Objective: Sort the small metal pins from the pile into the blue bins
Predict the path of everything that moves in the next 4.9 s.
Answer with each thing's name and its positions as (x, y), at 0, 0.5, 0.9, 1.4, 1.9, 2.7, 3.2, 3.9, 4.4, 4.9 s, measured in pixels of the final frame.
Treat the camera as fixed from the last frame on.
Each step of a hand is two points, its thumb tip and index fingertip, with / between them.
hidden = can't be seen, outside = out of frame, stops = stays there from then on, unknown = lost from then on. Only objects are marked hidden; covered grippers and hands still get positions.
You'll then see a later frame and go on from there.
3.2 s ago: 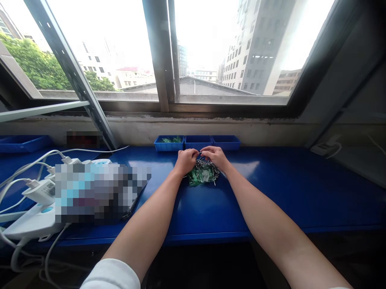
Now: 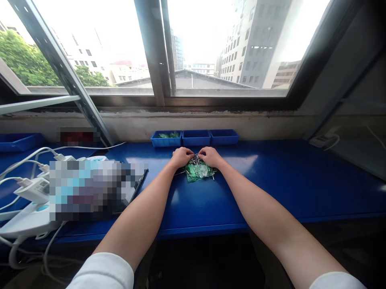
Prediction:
small metal pin: hidden (198, 150) (200, 150) (197, 148) (213, 133) hidden hidden hidden hidden hidden
small metal pin: hidden hidden hidden hidden hidden hidden hidden (197, 149) (199, 147) (216, 134)
left hand: (194, 156)/(194, 156) (194, 150)/(193, 155) (199, 153)/(198, 151) (194, 150)/(196, 150) (187, 146)/(189, 142) (193, 155)/(194, 156) (194, 156)/(195, 157) (195, 148)/(195, 151) (194, 148)/(194, 148) (191, 152)/(191, 151)
right hand: (199, 156)/(198, 157) (203, 148)/(202, 151) (203, 145)/(205, 153) (201, 146)/(200, 150) (209, 147)/(213, 134) (200, 154)/(197, 152) (199, 155)/(198, 154) (200, 147)/(199, 152) (203, 144)/(203, 146) (212, 146)/(216, 135)

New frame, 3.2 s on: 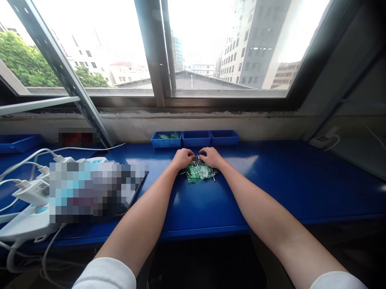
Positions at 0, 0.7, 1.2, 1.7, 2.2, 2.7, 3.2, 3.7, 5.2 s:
small metal pin: hidden (198, 150) (200, 148) (217, 135) hidden hidden hidden hidden hidden
left hand: (195, 157)/(196, 157) (195, 149)/(196, 152) (194, 149)/(194, 149) (192, 152)/(191, 152) (191, 153)/(191, 153) (191, 156)/(190, 157) (192, 155)/(191, 156) (198, 153)/(197, 152) (191, 152)/(192, 151)
right hand: (200, 156)/(199, 154) (201, 148)/(200, 152) (204, 145)/(204, 146) (213, 146)/(217, 135) (213, 150)/(217, 136) (207, 155)/(207, 156) (204, 152)/(204, 154) (202, 147)/(200, 147) (211, 149)/(217, 136)

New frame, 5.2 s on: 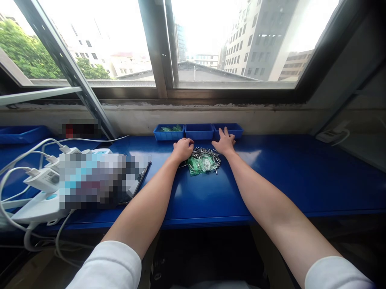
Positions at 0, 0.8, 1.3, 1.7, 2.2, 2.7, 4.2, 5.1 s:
small metal pin: hidden hidden (200, 141) (200, 142) (200, 141) (211, 131) hidden hidden
left hand: (193, 144)/(194, 144) (198, 149)/(197, 149) (201, 146)/(201, 141) (201, 146)/(202, 145) (199, 143)/(200, 144) (193, 139)/(191, 133) (202, 157)/(196, 142) (202, 145)/(200, 137)
right hand: (213, 142)/(219, 129) (204, 149)/(206, 151) (200, 142)/(203, 142) (200, 143)/(202, 141) (203, 143)/(201, 143) (212, 139)/(211, 132) (207, 152)/(209, 152) (203, 141)/(205, 140)

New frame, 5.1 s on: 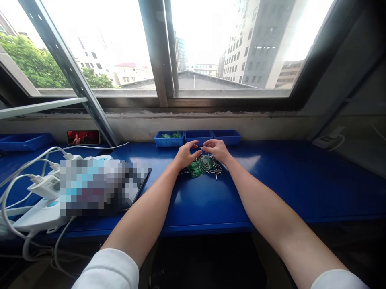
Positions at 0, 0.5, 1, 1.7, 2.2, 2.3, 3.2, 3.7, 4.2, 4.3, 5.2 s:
small metal pin: (200, 147) (201, 148) (215, 136) hidden hidden hidden hidden hidden hidden hidden hidden
small metal pin: hidden (184, 173) (184, 173) (182, 173) (192, 159) (196, 155) (200, 147) hidden hidden hidden hidden
left hand: (202, 152)/(200, 143) (199, 149)/(200, 149) (193, 146)/(193, 143) (185, 170)/(180, 168) (195, 162)/(192, 165) (197, 157)/(196, 159) (198, 148)/(198, 147) (191, 149)/(192, 146) (193, 152)/(194, 153) stops
right hand: (203, 148)/(205, 147) (201, 149)/(202, 148) (213, 143)/(214, 136) (210, 148)/(209, 143) (202, 151)/(201, 149) (201, 151)/(199, 151) (204, 145)/(202, 146) (218, 144)/(224, 134) (218, 145)/(219, 136) (216, 145)/(215, 140) (204, 151)/(202, 150)

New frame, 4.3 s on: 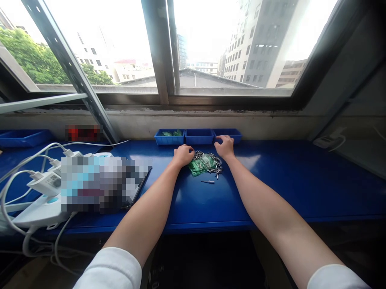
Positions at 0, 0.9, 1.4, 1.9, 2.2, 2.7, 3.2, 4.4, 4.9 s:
small metal pin: hidden hidden (201, 146) (211, 138) hidden hidden hidden hidden hidden
small metal pin: hidden hidden hidden hidden hidden hidden hidden (200, 146) (216, 132)
left hand: (194, 152)/(194, 152) (194, 150)/(194, 153) (198, 148)/(199, 149) (195, 147)/(194, 144) (192, 148)/(192, 146) (194, 151)/(191, 150) (196, 154)/(194, 155) (197, 147)/(197, 150) (190, 148)/(191, 148)
right hand: (217, 144)/(215, 139) (204, 149)/(202, 148) (204, 144)/(204, 150) (211, 143)/(209, 138) (214, 145)/(218, 134) (213, 146)/(219, 134) (205, 150)/(205, 147) (202, 145)/(202, 146) (214, 143)/(216, 135)

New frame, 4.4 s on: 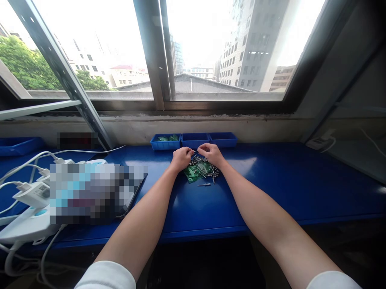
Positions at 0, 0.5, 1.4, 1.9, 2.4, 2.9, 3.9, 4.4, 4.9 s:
small metal pin: (197, 150) (212, 136) hidden hidden hidden hidden hidden hidden hidden
small metal pin: hidden hidden hidden (196, 151) (197, 147) (210, 139) (217, 136) stops
left hand: (193, 151)/(194, 154) (186, 153)/(188, 153) (190, 155)/(189, 159) (193, 151)/(193, 153) (192, 148)/(192, 150) (182, 151)/(185, 150) (184, 153)/(186, 152) (194, 158)/(195, 157) (189, 153)/(193, 155)
right hand: (198, 150)/(198, 151) (210, 147)/(212, 139) (205, 150)/(204, 146) (200, 151)/(199, 154) (204, 146)/(202, 145) (214, 144)/(213, 139) (216, 146)/(218, 137) stops

